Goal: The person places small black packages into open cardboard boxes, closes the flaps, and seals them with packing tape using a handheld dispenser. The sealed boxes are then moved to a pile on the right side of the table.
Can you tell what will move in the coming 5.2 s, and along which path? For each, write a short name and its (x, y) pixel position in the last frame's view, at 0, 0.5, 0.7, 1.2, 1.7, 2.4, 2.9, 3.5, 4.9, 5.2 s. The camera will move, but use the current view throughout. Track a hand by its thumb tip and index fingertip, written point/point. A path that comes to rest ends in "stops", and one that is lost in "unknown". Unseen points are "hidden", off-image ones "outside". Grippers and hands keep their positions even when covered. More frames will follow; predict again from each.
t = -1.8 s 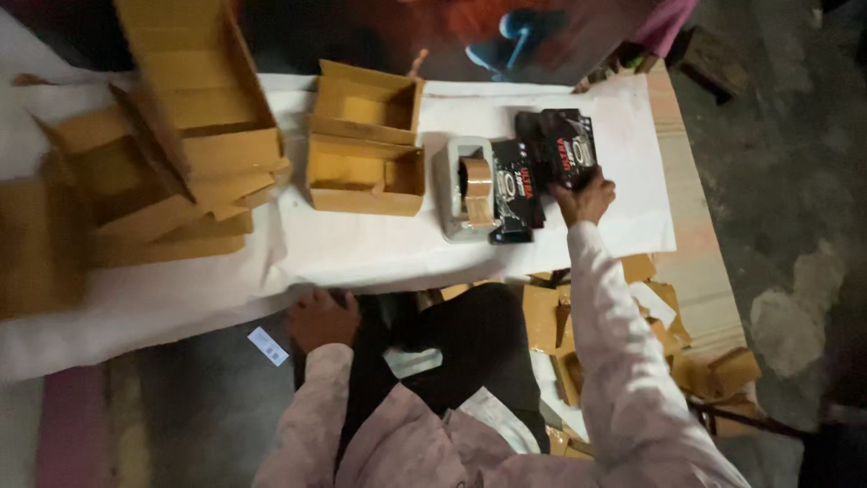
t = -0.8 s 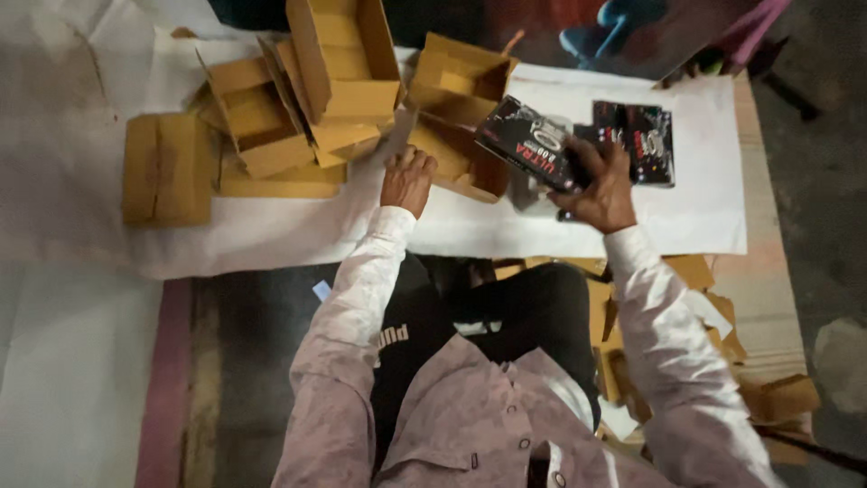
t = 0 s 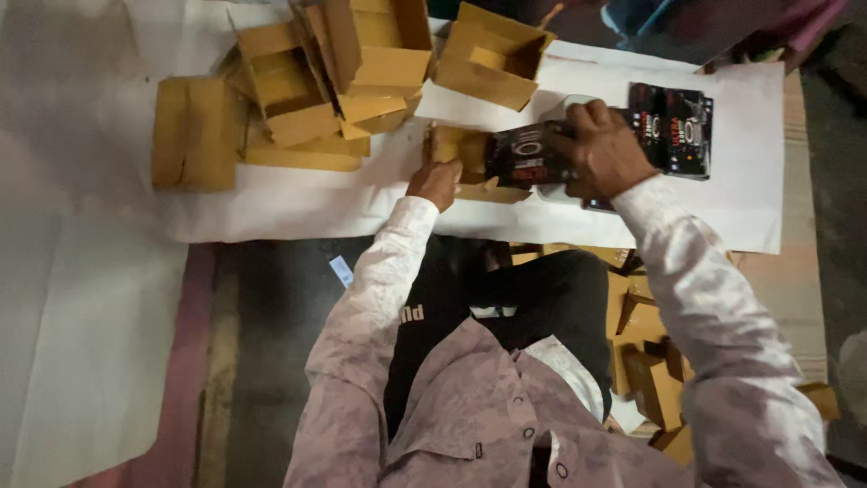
small black ULTRA package: (532, 155) (494, 161) (486, 153) (468, 166) (465, 158) (470, 150) (481, 160) (489, 160) (496, 161) (484, 144)
small brown cardboard box: (471, 163) (490, 163) (482, 154) (475, 168) (477, 160) (480, 140) (498, 137) (498, 136) (499, 142) (494, 128)
left hand: (458, 181)/(455, 174) (453, 183)/(457, 173) (457, 184)/(456, 173) (448, 195)/(440, 182) (454, 185)/(450, 167) (462, 185)/(442, 176) (471, 189)/(449, 181) (485, 205)/(470, 118) (482, 199)/(478, 208) (505, 185)/(502, 174)
right hand: (572, 183)/(544, 136) (546, 152)/(560, 130) (527, 172)/(545, 157) (481, 195)/(501, 185) (486, 195)/(495, 170) (524, 154)/(530, 118) (526, 168)/(538, 121) (516, 177)/(531, 159) (533, 166)/(540, 162) (513, 163)/(518, 151)

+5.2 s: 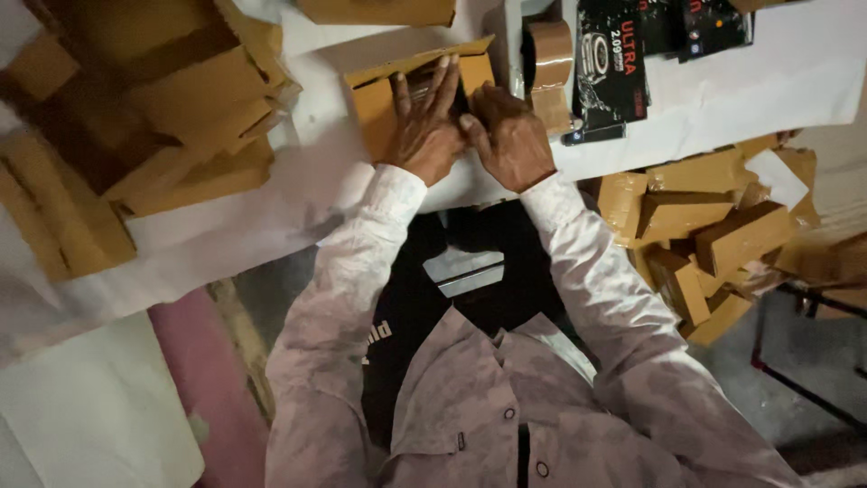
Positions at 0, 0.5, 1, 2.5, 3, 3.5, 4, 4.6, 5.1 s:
strip of brown packing tape: hidden hidden hidden (533, 152) (498, 192) (440, 111) (445, 97) (448, 98) hidden
left hand: (467, 144)/(462, 127) (434, 140)/(380, 62) (454, 157)/(442, 98) (516, 147)/(437, 72) (511, 144)/(431, 73) (445, 125)/(382, 98) (464, 137)/(390, 100) (457, 128)/(399, 94) (428, 137)/(401, 98)
right hand: (468, 121)/(474, 100) (463, 111)/(490, 82) (471, 141)/(474, 137) (535, 155)/(546, 154) (500, 190)/(511, 178) (444, 101)/(454, 87) (462, 76)/(486, 83) (467, 118)/(499, 115) (424, 142)/(436, 68)

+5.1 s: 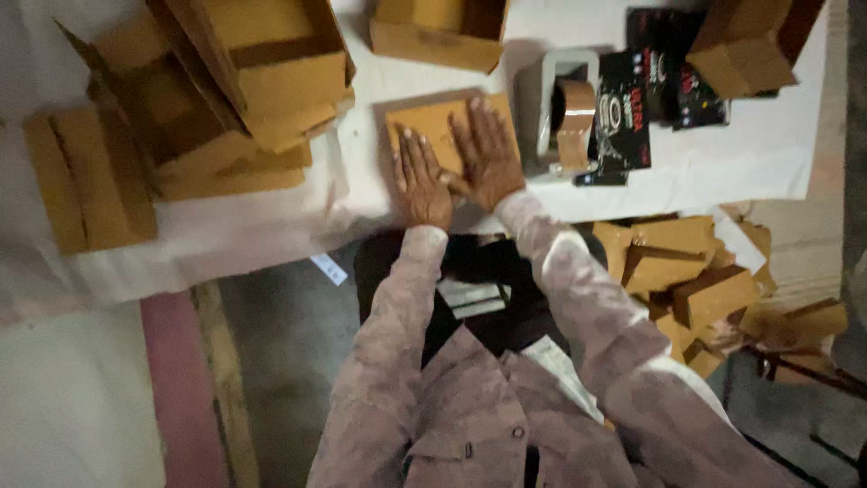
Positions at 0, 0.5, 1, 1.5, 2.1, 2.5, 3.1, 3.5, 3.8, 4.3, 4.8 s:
strip of brown packing tape: hidden hidden hidden hidden hidden (546, 167) (515, 215) (495, 114) (500, 122) hidden hidden
left hand: (440, 171)/(421, 134) (449, 168)/(419, 132) (507, 172)/(469, 99) (531, 184)/(477, 103) (540, 173)/(477, 102) (536, 177)/(474, 106) (508, 180)/(458, 107) (496, 187)/(458, 111) (487, 175)/(458, 112) (478, 154)/(466, 109) (464, 148)/(453, 107)
right hand: (440, 174)/(457, 113) (451, 224)/(450, 175) (503, 272)/(501, 258) (573, 155)/(576, 155) (558, 153)/(555, 157) (549, 176)/(573, 178) (524, 216)/(541, 192) (497, 129)/(499, 115) (512, 104)/(518, 89) (463, 180)/(485, 122) (455, 186)/(487, 129)

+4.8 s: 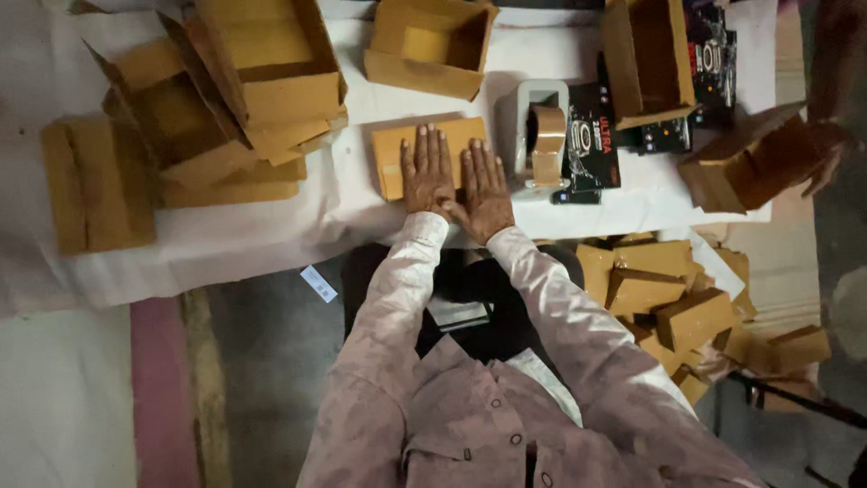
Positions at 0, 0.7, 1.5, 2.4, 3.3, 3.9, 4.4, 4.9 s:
small brown cardboard box: (429, 157) (439, 154) (412, 159) (412, 173) (422, 164) stops
strip of brown packing tape: hidden hidden hidden (541, 176) (497, 196) (460, 145) (460, 139) (465, 148)
left hand: (449, 168)/(438, 131) (507, 183)/(481, 123) (449, 190)/(448, 133) (516, 198)/(445, 129) (476, 192)/(429, 131) (473, 196)/(430, 134) stops
right hand: (440, 202)/(470, 150) (502, 278)/(499, 268) (559, 176)/(563, 170) (543, 190)/(546, 198) (512, 219)/(506, 208) (472, 156)/(465, 149) (468, 145)/(461, 143) (478, 136)/(477, 123)

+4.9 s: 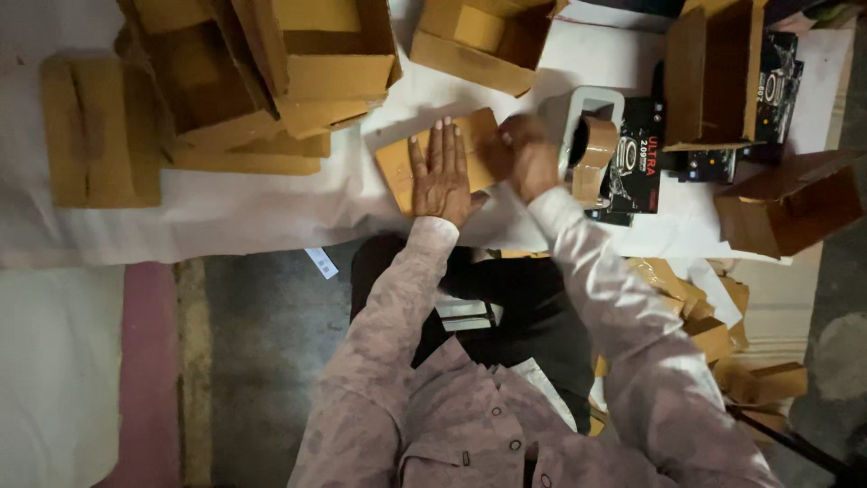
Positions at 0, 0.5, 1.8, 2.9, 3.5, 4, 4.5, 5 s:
small brown cardboard box: (440, 161) (437, 161) (449, 164) (456, 182) (450, 185) (469, 166) (456, 174) (462, 173)
left hand: (484, 200)/(454, 129) (460, 177)/(452, 129) (423, 154)/(398, 155) (446, 135)/(416, 119) (442, 141)/(410, 126) (408, 160)/(439, 153) (432, 149)/(406, 113) (435, 149)/(427, 138)
right hand: (501, 136)/(502, 122) (463, 212)/(488, 156) (425, 142)/(439, 96) (478, 151)/(491, 128) (445, 198)/(494, 168) (467, 214)/(487, 181) (474, 202)/(508, 177) (430, 153)/(440, 139)

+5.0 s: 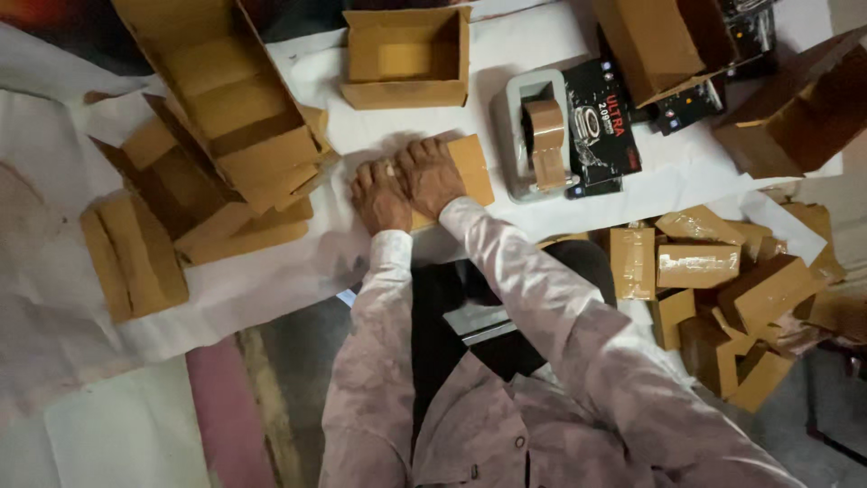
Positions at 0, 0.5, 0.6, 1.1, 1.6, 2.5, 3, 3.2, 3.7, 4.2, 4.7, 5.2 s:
small brown cardboard box: (431, 180) (427, 180) (430, 181) (422, 175) (423, 184) (430, 187) (418, 178) (417, 175) (466, 224) (715, 270) (697, 237) hidden
left hand: (396, 167)/(387, 159) (403, 161)/(383, 162) (401, 160)/(380, 161) (410, 190)/(378, 176) (402, 147)/(387, 132) (401, 137)/(375, 141) (410, 161)/(387, 150) (404, 157)/(385, 159) (450, 196)/(428, 187) (442, 270)/(429, 260) (418, 278)/(387, 255) (393, 256)/(378, 253)
right hand: (395, 172)/(402, 155) (451, 153)/(477, 127) (453, 180)/(482, 150) (423, 134)/(429, 95) (457, 237)/(466, 199) (470, 220)/(468, 190) (418, 161)/(436, 126) (416, 163)/(429, 131) (499, 236)/(496, 238) (736, 300)/(727, 297) (705, 201)/(680, 205) (595, 229)/(594, 226)

